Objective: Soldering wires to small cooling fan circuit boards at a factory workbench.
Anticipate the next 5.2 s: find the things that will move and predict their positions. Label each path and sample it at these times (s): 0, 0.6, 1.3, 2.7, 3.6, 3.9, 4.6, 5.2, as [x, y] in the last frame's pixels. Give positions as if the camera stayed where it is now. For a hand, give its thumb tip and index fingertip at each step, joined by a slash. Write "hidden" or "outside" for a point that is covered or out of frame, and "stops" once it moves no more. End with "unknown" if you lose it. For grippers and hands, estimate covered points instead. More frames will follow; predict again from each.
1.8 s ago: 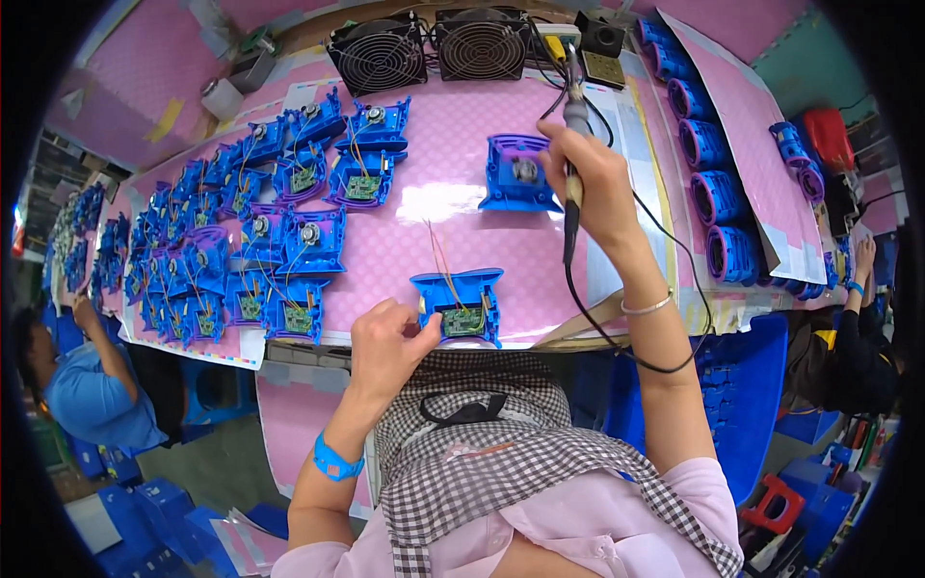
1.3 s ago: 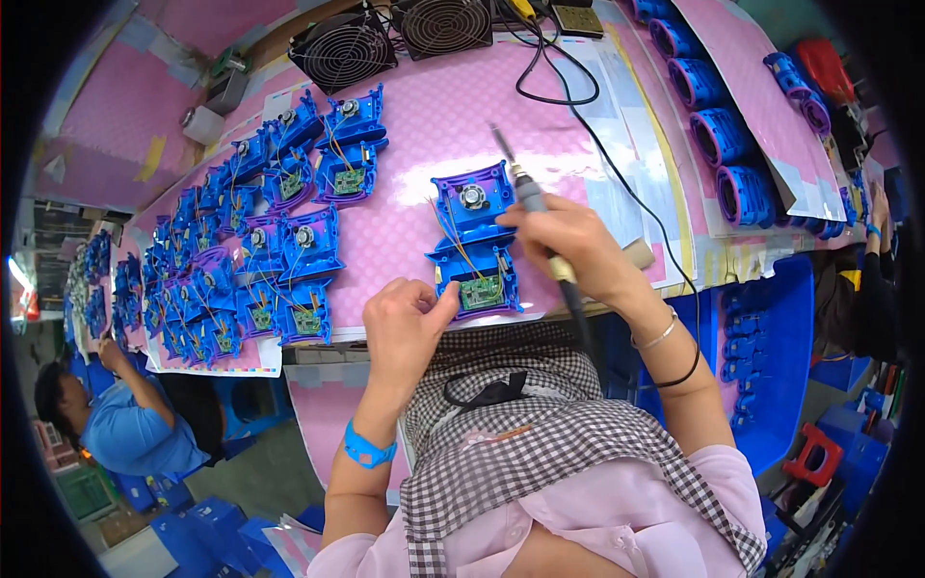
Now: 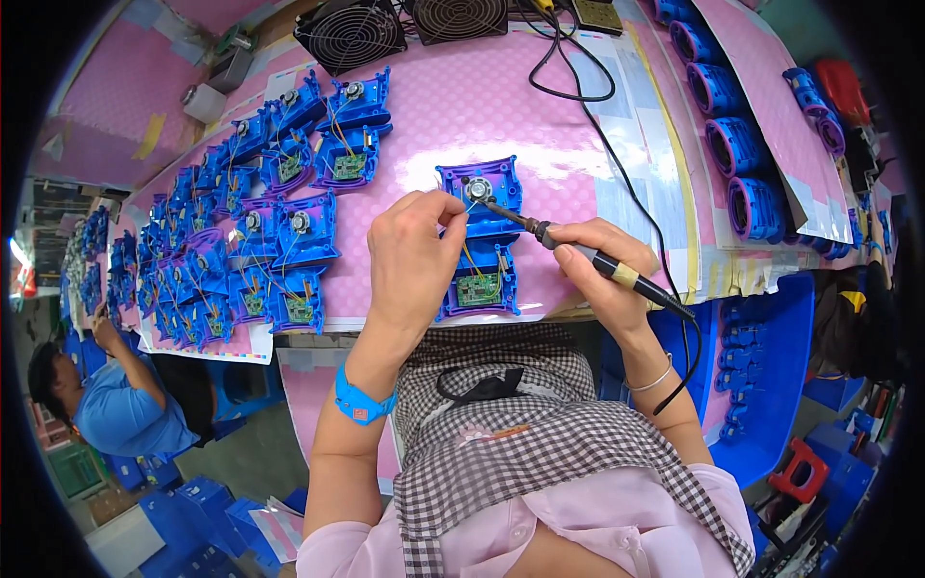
soldering iron: [585, 256] [610, 241] [616, 243] [611, 242] [617, 246] [619, 245] [636, 228] [611, 242]
left hand: [455, 218]/[455, 211] [481, 215]/[485, 196] [432, 203]/[430, 185] [480, 217]/[478, 206] [488, 220]/[484, 213] [489, 217]/[485, 210] [493, 212]/[491, 214] [459, 213]/[453, 203]
right hand: [560, 251]/[554, 229] [586, 234]/[576, 218] [593, 236]/[583, 219] [585, 234]/[576, 217] [588, 240]/[581, 221] [594, 237]/[586, 219] [622, 219]/[612, 206] [592, 231]/[584, 214]

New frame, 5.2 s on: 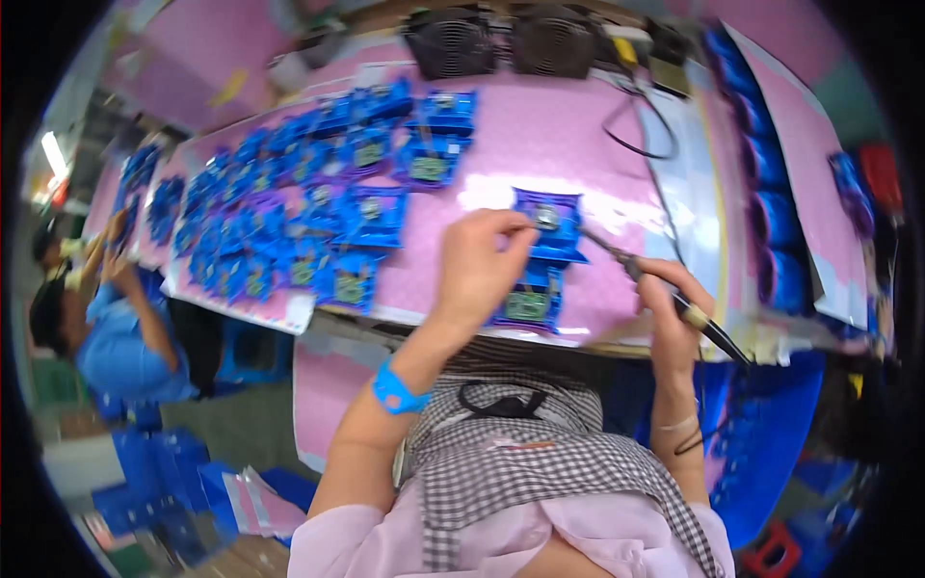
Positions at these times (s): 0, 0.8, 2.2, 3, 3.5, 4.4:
soldering iron: [662, 293] [642, 294] [513, 193] [861, 190] [768, 123] [559, 265]
blue housing half with circuit board: [529, 299] [529, 299] [500, 179] [511, 175] stops
blue housing half with speaker: [548, 224] [548, 224] [525, 122] stops
blue housing half with circuit board: [846, 173] [846, 173] [846, 173] [847, 183] [773, 97] [592, 223]
blue housing half with speaker: hidden hidden hidden hidden [749, 83] [559, 194]
left hand: [536, 236]/[532, 226] [544, 237]/[540, 231] [432, 241]/[449, 254] [492, 317]/[492, 331] [503, 276]/[510, 284] [513, 256]/[506, 245]
right hand: [648, 281]/[644, 264] [620, 283]/[617, 266] [506, 189]/[519, 155] [849, 181]/[857, 180] [766, 126]/[770, 116] [563, 255]/[569, 242]

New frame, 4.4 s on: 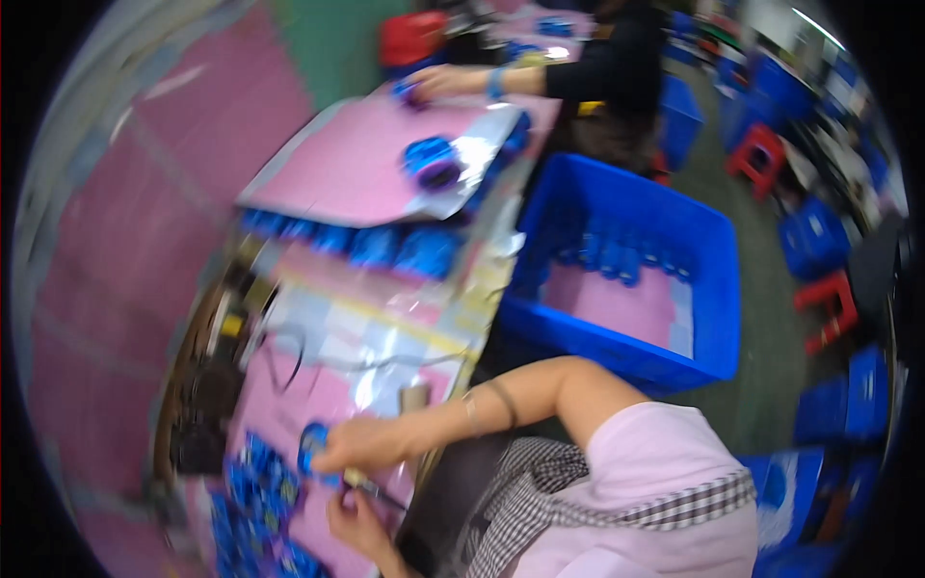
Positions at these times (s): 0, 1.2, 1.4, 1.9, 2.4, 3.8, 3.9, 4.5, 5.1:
soldering iron: [351, 477] [304, 373] [343, 405] [368, 431] [401, 393] [392, 418] [393, 412] [390, 398] [389, 398]
blue housing half with circuit board: [317, 454] [351, 485] [352, 484] [369, 484] stops
blue housing half with speaker: [314, 442] [315, 406] [312, 408] [329, 456] [327, 446] stops
left hand: [353, 490]/[345, 489] [356, 497]/[362, 512] [360, 489]/[366, 519] [349, 516]/[354, 524] [315, 497]/[314, 472] [331, 477]/[325, 470] [332, 477]/[326, 470] [337, 460]/[326, 453] [315, 516]/[312, 510]
right hand: [346, 470]/[334, 465] [303, 397]/[305, 386] [337, 415]/[335, 408] [363, 460]/[366, 444] [387, 405]/[375, 397] [379, 429]/[365, 421] [379, 426]/[364, 418] [378, 414]/[366, 408] [379, 414]/[365, 410]

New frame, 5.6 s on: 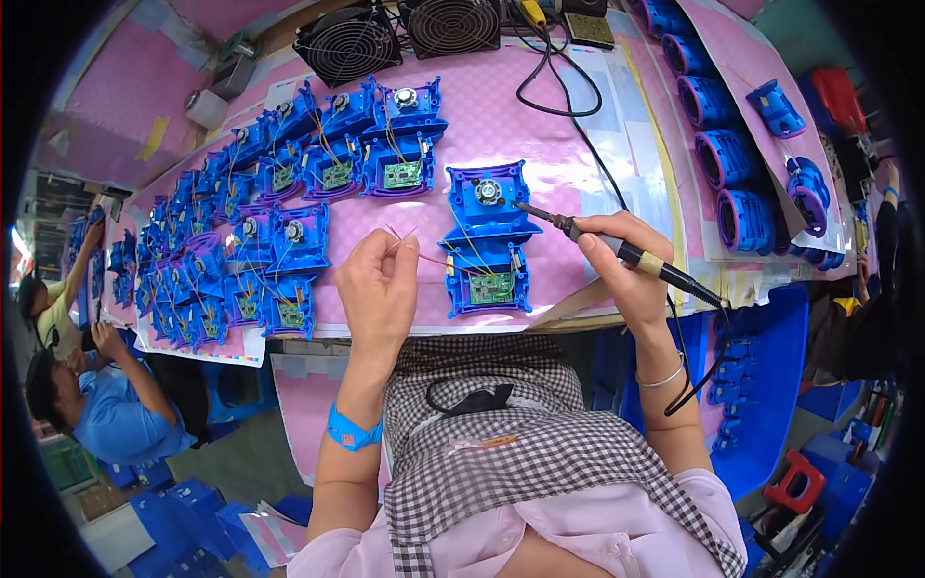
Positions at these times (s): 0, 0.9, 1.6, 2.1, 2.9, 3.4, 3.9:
soldering iron: [616, 247] [611, 251] [610, 252] [629, 255] [620, 252] [593, 252] [614, 251]
left hand: [410, 244]/[399, 261] [495, 221]/[489, 213] [496, 219]/[489, 216] [496, 219]/[489, 215] [452, 213]/[439, 207] [475, 216]/[469, 206] [470, 218]/[465, 208]
right hand: [586, 239]/[582, 223] [582, 243]/[579, 226] [581, 248]/[577, 227] [598, 246]/[597, 228] [591, 246]/[590, 225] [560, 246]/[557, 227] [586, 246]/[583, 226]

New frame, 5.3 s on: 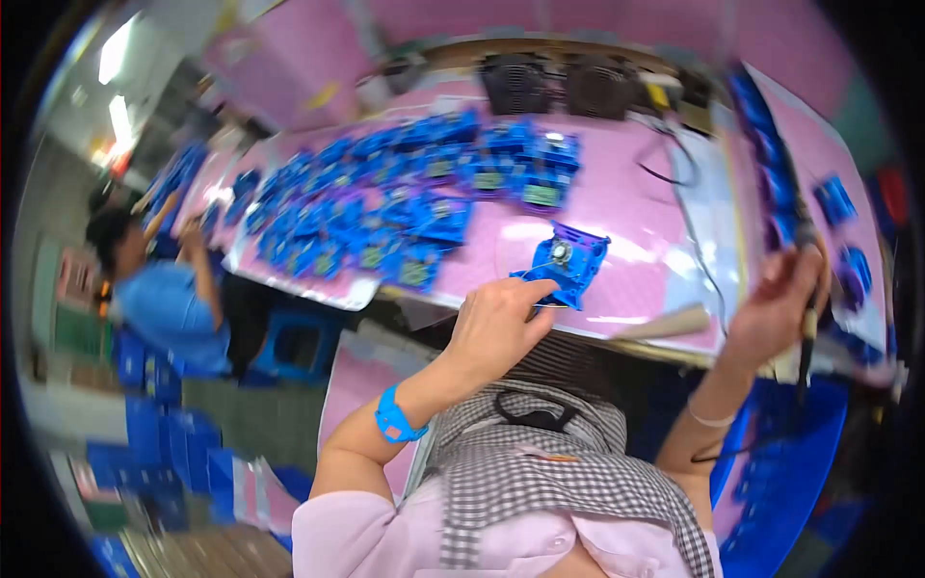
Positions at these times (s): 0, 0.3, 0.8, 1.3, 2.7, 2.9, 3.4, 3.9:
soldering iron: [808, 289] [802, 278] [838, 296] [815, 177] [603, 201] [609, 187] [676, 229] [642, 277]
blue housing half with circuit board: [532, 293] [316, 223] hidden hidden hidden hidden hidden hidden
blue housing half with speaker: [568, 260] [315, 183] hidden hidden hidden hidden hidden hidden
blue housing half with circuit board: [834, 201] [834, 201] [834, 201] [827, 192] hidden [569, 261] [576, 290] [584, 300]
blue housing half with speaker: hidden hidden hidden hidden [587, 167] [572, 168] [639, 215] [614, 240]
left hand: [539, 309]/[540, 287] [322, 222]/[316, 210] [285, 215]/[276, 209] [458, 257]/[457, 284] [554, 256]/[533, 252] [540, 282]/[509, 284] [556, 283]/[530, 290] [562, 292]/[539, 297]
right hand: [806, 264]/[809, 238] [801, 267]/[800, 244] [839, 249]/[843, 241] [808, 180]/[821, 174] [582, 225]/[592, 217] [603, 188]/[608, 182] [646, 228]/[671, 228] [631, 281]/[636, 279]

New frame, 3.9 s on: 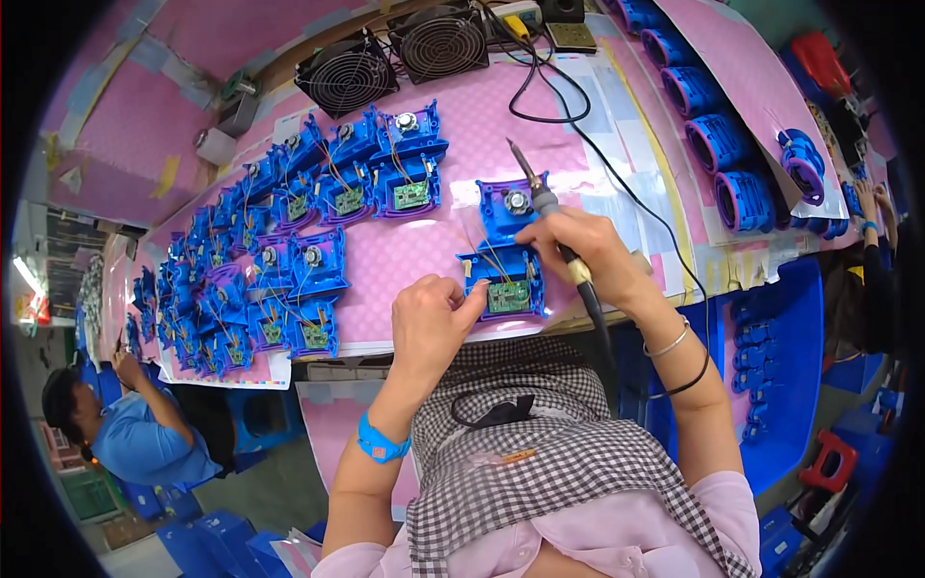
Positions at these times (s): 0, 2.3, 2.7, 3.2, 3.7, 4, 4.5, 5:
soldering iron: [561, 243] [641, 265] [637, 265] [644, 262] [641, 263] [646, 263] [638, 265] [648, 268]
left hand: [477, 288]/[454, 301] [515, 235]/[516, 220] [520, 234]/[519, 220] [457, 229]/[449, 224] [522, 231]/[519, 222] [526, 239]/[524, 229] stops
right hand: [549, 251]/[555, 249] [614, 255]/[609, 241] [611, 259]/[607, 245] [617, 254]/[612, 240] [612, 257]/[608, 243] [618, 255]/[614, 241] [611, 257]/[607, 243] [624, 261]/[619, 245]

